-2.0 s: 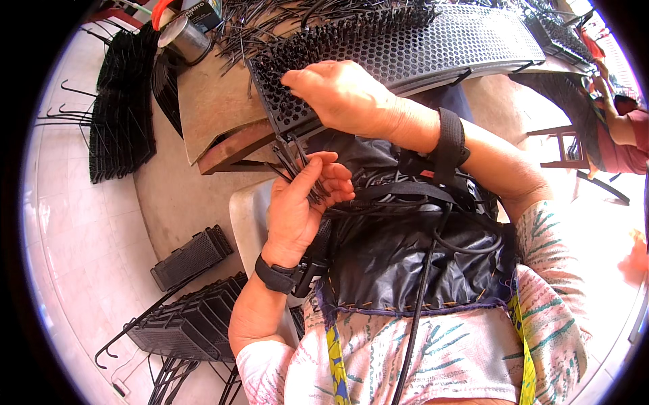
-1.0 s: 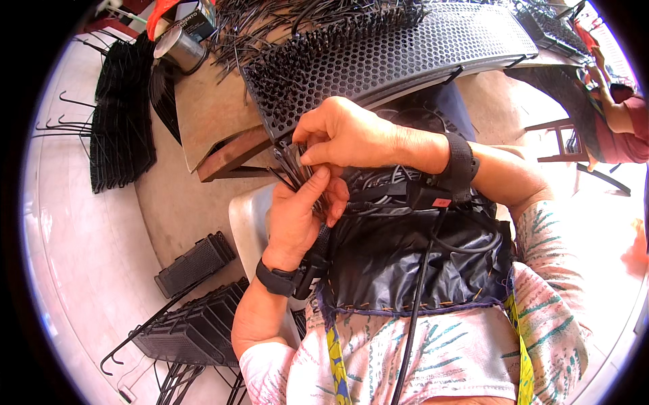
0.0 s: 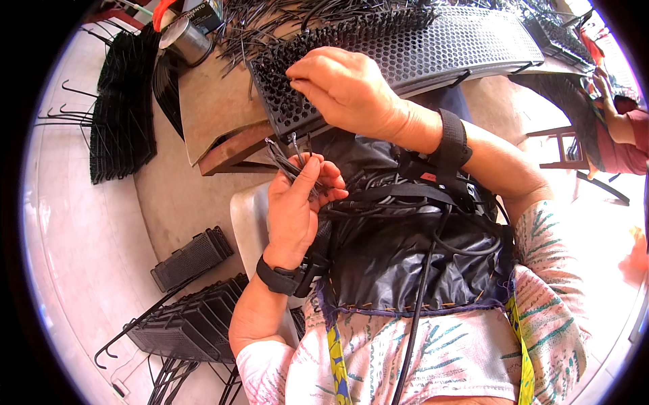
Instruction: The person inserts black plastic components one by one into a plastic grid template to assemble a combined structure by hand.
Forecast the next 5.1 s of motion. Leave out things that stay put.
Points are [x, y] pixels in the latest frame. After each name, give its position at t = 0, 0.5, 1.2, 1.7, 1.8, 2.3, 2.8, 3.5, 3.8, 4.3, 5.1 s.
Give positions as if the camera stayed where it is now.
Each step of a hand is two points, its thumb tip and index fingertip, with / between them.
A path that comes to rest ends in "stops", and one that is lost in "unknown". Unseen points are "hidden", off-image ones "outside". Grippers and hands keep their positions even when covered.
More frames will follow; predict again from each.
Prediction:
small bundle of black plastic strips: [295, 170] [300, 171] [300, 169] [299, 168] [300, 168] [304, 171] [307, 172] [310, 172] [314, 173] [321, 144] [327, 147]
left hand: [313, 159]/[321, 161] [313, 162]/[323, 160] [313, 161]/[324, 155] [307, 156]/[326, 154] [309, 157]/[327, 155] [307, 159]/[330, 155] [312, 159]/[334, 155] [319, 159]/[335, 159] [320, 163]/[342, 163] [328, 130]/[342, 126] [339, 145]/[348, 137]
right hand: [299, 83]/[295, 73] [293, 96]/[287, 88] [330, 62]/[334, 53] [320, 80]/[318, 72] [315, 91]/[307, 81] [314, 137]/[310, 126] [318, 92]/[309, 80] [310, 99]/[304, 93] [320, 151]/[319, 142] [353, 32]/[354, 20] [321, 45]/[314, 40]

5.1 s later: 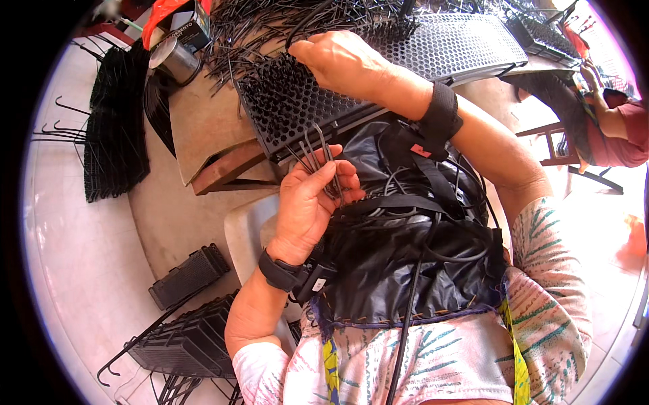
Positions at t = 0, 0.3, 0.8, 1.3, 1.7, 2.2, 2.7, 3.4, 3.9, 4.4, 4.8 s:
single black plastic strip: hidden hidden [329, 119] [341, 156] hidden hidden hidden hidden hidden hidden hidden
left hand: [329, 159]/[338, 150] [332, 161]/[341, 151] [334, 159]/[342, 151] [334, 157]/[342, 157] [340, 159]/[345, 162] [336, 157]/[340, 158] [327, 154]/[334, 150] [339, 158]/[350, 151] [337, 159]/[346, 149] [333, 155]/[342, 145] [324, 151]/[338, 143]
right hand: [308, 60]/[301, 55] [297, 68]/[306, 57] [332, 95]/[330, 86] [333, 130]/[330, 123] [333, 45]/[334, 36] [318, 93]/[312, 79] [333, 49]/[334, 39] [310, 131]/[305, 119] [328, 53]/[329, 47] [310, 92]/[310, 84] [327, 94]/[327, 82]

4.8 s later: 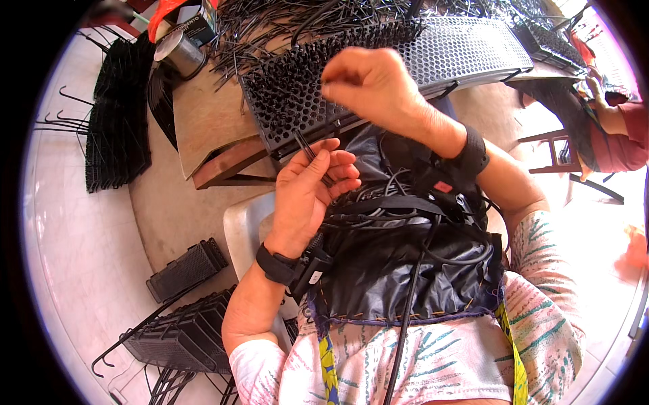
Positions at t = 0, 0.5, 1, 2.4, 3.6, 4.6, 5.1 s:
left hand: [323, 150]/[338, 143] [327, 150]/[343, 142] [321, 151]/[347, 147] [312, 147]/[362, 149] unknown
right hand: [328, 94]/[328, 82] [314, 84]/[300, 73] [311, 93]/[306, 83] [358, 35]/[353, 31] [342, 45]/[346, 40] [463, 98]/[462, 101] [454, 126]/[456, 130]

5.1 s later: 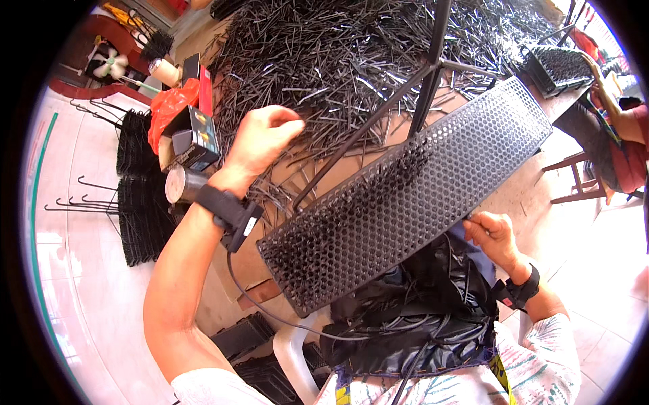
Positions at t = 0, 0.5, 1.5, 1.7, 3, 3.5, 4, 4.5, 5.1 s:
thick bundle of black plastic strips: hidden hidden hidden hidden hidden hidden [283, 135] [284, 109] [259, 114]
left hand: [301, 125]/[299, 122] [362, 155]/[378, 129] [303, 148]/[299, 122] [305, 174]/[309, 148] [293, 159]/[283, 131] [297, 166]/[292, 142] [287, 147]/[292, 133] [272, 125]/[281, 97] [269, 124]/[265, 123]
right hand: [467, 225]/[469, 228] [461, 233]/[463, 232] [463, 232]/[464, 229] [462, 236]/[463, 233] [442, 275]/[443, 265] [443, 276]/[443, 267] [448, 269]/[449, 261] unknown

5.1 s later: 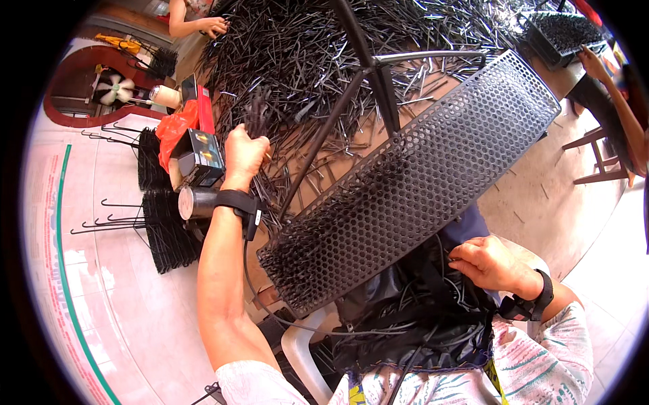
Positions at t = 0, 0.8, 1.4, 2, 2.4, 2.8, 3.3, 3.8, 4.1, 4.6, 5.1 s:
thick bundle of black plastic strips: [256, 127] [233, 197] [378, 312] [384, 306] [372, 299] [369, 306] stops
single black plastic strip: hidden hidden hidden hidden [360, 269] [361, 260] [325, 208] [326, 213] hidden hidden hidden
left hand: [266, 135]/[263, 134] [232, 160]/[239, 170] [404, 302]/[400, 302] [407, 298]/[404, 286] [393, 292]/[389, 282] [386, 295]/[382, 285] [378, 294]/[376, 282] [381, 295]/[379, 284] stops
right hand: [456, 267]/[458, 258] [450, 241]/[450, 237] [374, 309]/[355, 241] [356, 269]/[356, 264] [369, 269]/[358, 255] [361, 244]/[360, 236] [328, 201]/[326, 191] [331, 206]/[325, 207] [320, 218]/[306, 220] [328, 219]/[310, 224] [350, 252]/[357, 249]

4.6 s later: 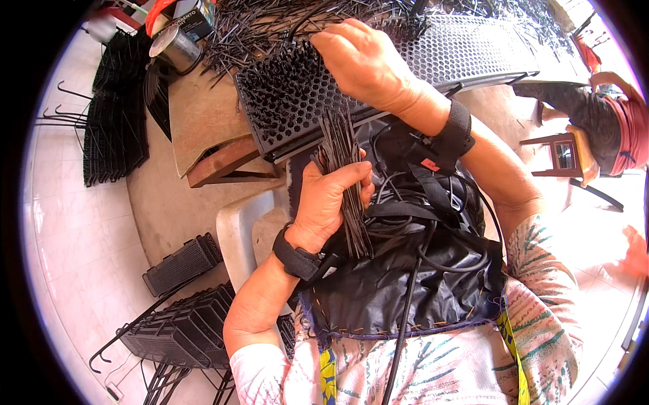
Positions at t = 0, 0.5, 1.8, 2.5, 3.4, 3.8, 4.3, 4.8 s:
single black plastic strip: hidden hidden hidden hidden hidden [353, 107] [322, 50] hidden
right hand: [333, 57]/[320, 46] [347, 94]/[352, 99] [309, 58]/[328, 49] [343, 95]/[345, 88] [327, 90]/[332, 76] [348, 78]/[347, 76] [329, 37]/[334, 29] [316, 74]/[322, 64]

